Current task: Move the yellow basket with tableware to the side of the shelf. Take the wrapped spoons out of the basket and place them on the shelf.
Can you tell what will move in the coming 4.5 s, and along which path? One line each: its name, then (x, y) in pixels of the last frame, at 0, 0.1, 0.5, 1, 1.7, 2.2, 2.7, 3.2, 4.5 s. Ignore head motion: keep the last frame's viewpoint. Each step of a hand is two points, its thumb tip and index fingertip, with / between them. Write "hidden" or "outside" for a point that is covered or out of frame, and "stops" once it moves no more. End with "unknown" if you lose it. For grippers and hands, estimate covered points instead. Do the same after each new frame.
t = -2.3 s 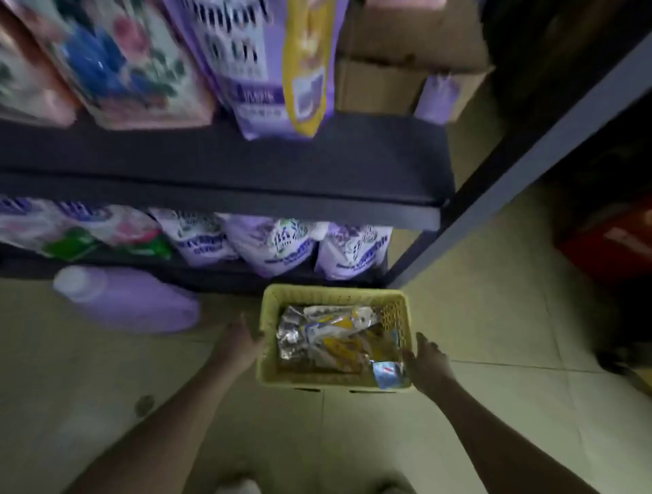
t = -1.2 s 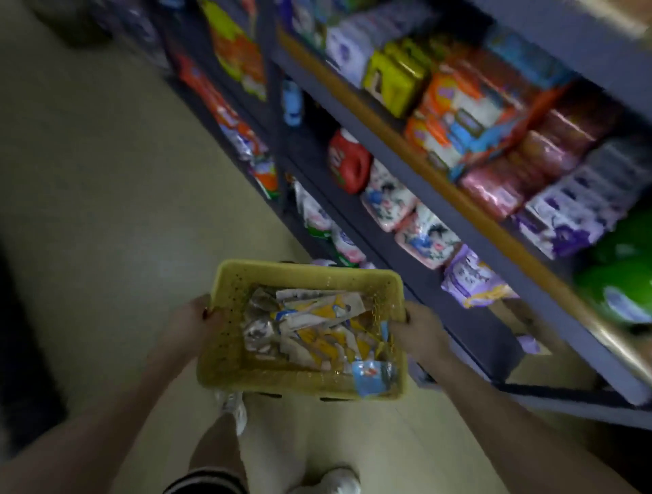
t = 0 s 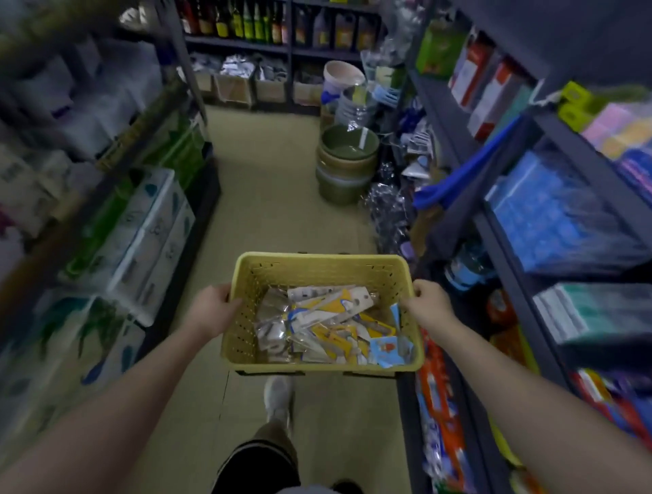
yellow plastic basket: (322, 312) (320, 264) (321, 147) (315, 90) (334, 82) (354, 122) (348, 133) stops
wrapped spoon with white card back: hidden hidden hidden hidden hidden hidden hidden (357, 150) (357, 136)
left hand: (245, 298)/(248, 306) (247, 252)/(249, 259) (274, 127)/(274, 131) (280, 71)/(281, 74) (326, 57)/(325, 57) (354, 98)/(357, 95) (352, 114)/(355, 115) (357, 123)/(359, 127) (358, 115)/(359, 120)
right hand: (404, 302)/(414, 302) (390, 256)/(399, 251) (370, 145)/(373, 149) (350, 87)/(349, 90) (353, 94)/(351, 91) (354, 136)/(354, 138) (347, 141)/(345, 145) (344, 144)/(358, 147) (356, 132)/(357, 135)

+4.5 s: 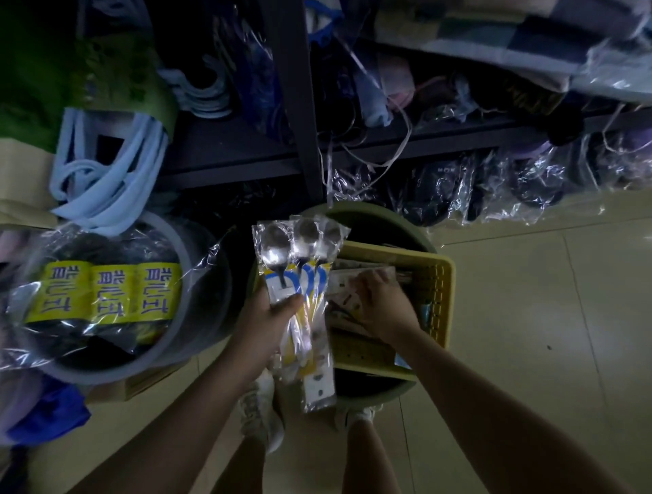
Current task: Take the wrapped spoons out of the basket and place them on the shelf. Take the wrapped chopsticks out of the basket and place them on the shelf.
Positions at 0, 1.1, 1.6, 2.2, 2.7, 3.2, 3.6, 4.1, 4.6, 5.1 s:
first bunch of yellow-carded spoons: (300, 295) (275, 334) (317, 402) hidden hidden hidden hidden hidden hidden hidden
wrapped spoon with white card back: (359, 280) (349, 313) (455, 327) hidden hidden hidden hidden hidden hidden hidden
wrapped chopsticks: hidden (372, 280) (372, 280) (372, 280) (372, 280) (372, 280) (372, 280) (372, 280) (372, 280) (340, 273)
left hand: (305, 290)/(297, 282) (275, 331)/(265, 312) (315, 386)/(322, 372) unknown
right hand: (354, 288)/(352, 281) (366, 330)/(361, 311) (450, 364)/(441, 364) unknown

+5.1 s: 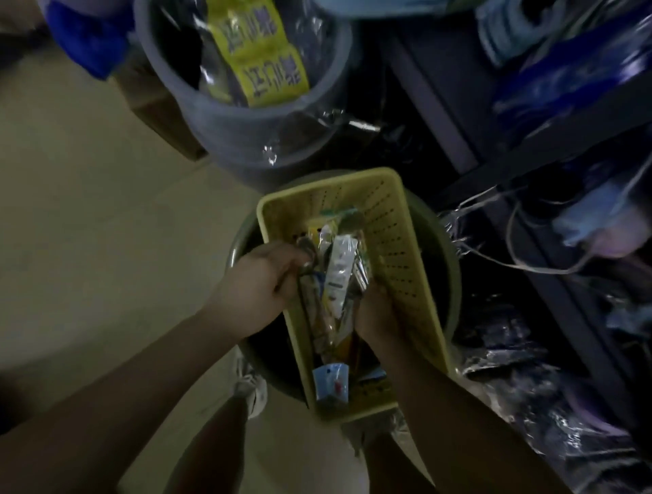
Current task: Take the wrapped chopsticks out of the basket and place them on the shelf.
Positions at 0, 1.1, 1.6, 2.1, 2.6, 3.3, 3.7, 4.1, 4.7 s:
wrapped chopsticks: (359, 267) (285, 224) (281, 240) (400, 48) hidden hidden hidden hidden hidden
second bunch of yellow-carded spoons: (336, 285) (339, 272) (335, 258) (449, 246) hidden hidden hidden hidden hidden
left hand: (290, 271)/(305, 255) (278, 265)/(264, 248) (274, 266)/(264, 248) (336, 214)/(323, 175) unknown
right hand: (355, 297)/(370, 284) (329, 296)/(347, 292) (313, 269)/(329, 255) (443, 239)/(434, 222) unknown

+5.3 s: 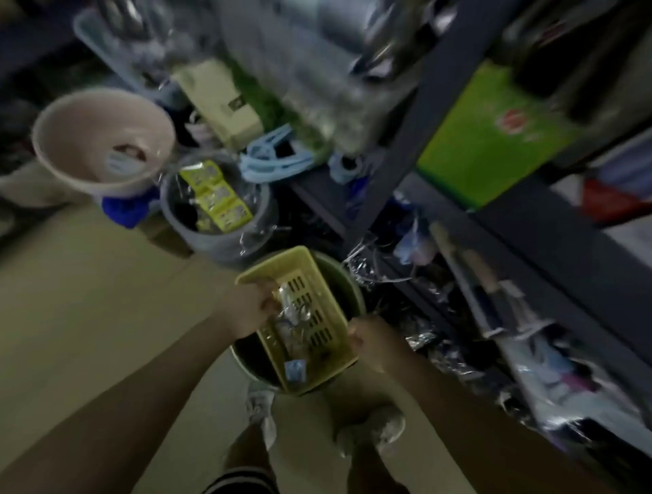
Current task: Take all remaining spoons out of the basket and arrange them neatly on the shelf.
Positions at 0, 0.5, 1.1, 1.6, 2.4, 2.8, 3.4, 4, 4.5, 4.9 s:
bunch of blue-tagged spoons: (294, 351) (294, 351) (309, 343) (227, 336) (229, 339) (247, 312) hidden hidden hidden hidden
third bunch of yellow-carded spoons: (291, 311) (291, 311) (291, 311) (281, 320) (293, 314) (303, 300) outside outside outside outside
blue-tagged wrapped spoon: hidden (296, 321) (296, 321) (296, 321) (301, 314) (316, 297) hidden hidden hidden hidden
left hand: (273, 298)/(275, 289) (253, 334)/(261, 326) (271, 330)/(278, 337) (235, 310)/(236, 316) (231, 325)/(239, 331) (247, 307)/(260, 303) unknown
right hand: (350, 337)/(350, 343) (295, 364)/(304, 362) (307, 337)/(303, 342) (285, 327)/(289, 328) (293, 330)/(302, 324) (294, 322)/(293, 309) unknown

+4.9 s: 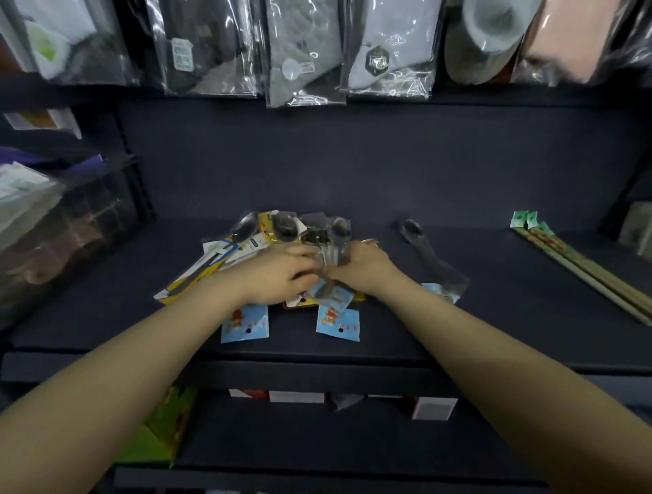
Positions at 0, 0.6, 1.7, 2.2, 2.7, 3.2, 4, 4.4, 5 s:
second bunch of yellow-carded spoons: (212, 265) (212, 265) (196, 258) (179, 250) (175, 266) (175, 266) (219, 259) (232, 259) (230, 267)
bunch of blue-tagged spoons: (336, 275) (407, 261) (412, 263) stops
blue-tagged wrapped spoon: (248, 316) (248, 316) (262, 210) (277, 260) (425, 233) (425, 259) (447, 264) stops
yellow-carded wrapped spoon: hidden hidden hidden hidden (139, 277) (139, 277) (196, 246) (201, 250) (107, 290)
left hand: (321, 274)/(326, 266) (328, 281)/(345, 262) (215, 277)/(223, 228) (226, 277)/(237, 248) (329, 294)/(335, 247) (313, 265)/(318, 255) (204, 250)/(193, 230) (217, 280)/(195, 254) (113, 271)/(93, 294)
right hand: (319, 269)/(340, 264) (402, 252)/(409, 229) (253, 187)/(246, 199) (295, 251)/(290, 248) (418, 242)/(425, 239) (397, 225)/(405, 241) (223, 247)/(269, 225) (261, 252)/(283, 224) (174, 263)/(174, 243)

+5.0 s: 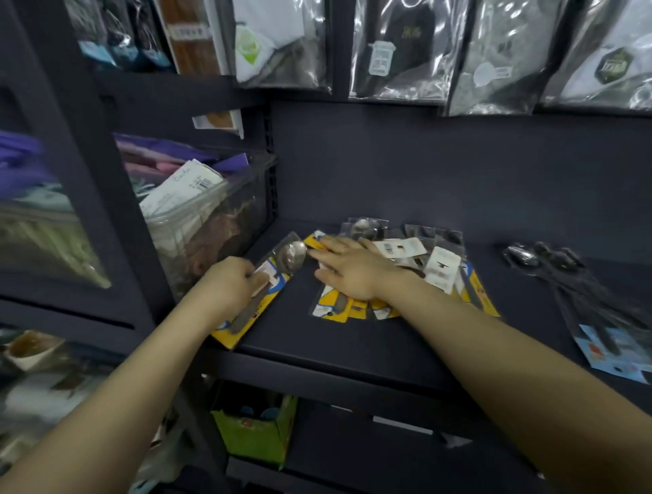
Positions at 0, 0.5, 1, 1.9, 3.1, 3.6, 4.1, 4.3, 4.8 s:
second bunch of yellow-carded spoons: (372, 280) (376, 280) (390, 285) stops
yellow-carded wrapped spoon: (260, 290) (291, 240) (304, 222) (246, 285) (241, 294) (234, 301) (238, 307) (244, 288) (245, 283)
yellow-carded wrapped spoon: hidden (362, 277) (360, 265) (282, 263) (284, 237) (282, 237) (282, 238) (284, 229) (284, 229)
yellow-carded wrapped spoon: hidden hidden hidden hidden (327, 262) (324, 257) (306, 257) stops
left hand: (265, 271)/(250, 293) (282, 234)/(275, 233) (357, 255)/(365, 240) (261, 273)/(255, 264) (263, 287)/(264, 265) (276, 276)/(277, 247) (277, 276)/(284, 247) (282, 296)/(263, 253) (248, 303)/(259, 274)
right hand: (316, 269)/(309, 247) (378, 234)/(386, 215) (404, 213)/(404, 209) (317, 222)/(314, 226) (278, 252)/(271, 239) (324, 280)/(307, 239) (294, 255)/(296, 239) (287, 250)/(262, 234) (287, 256)/(271, 235)

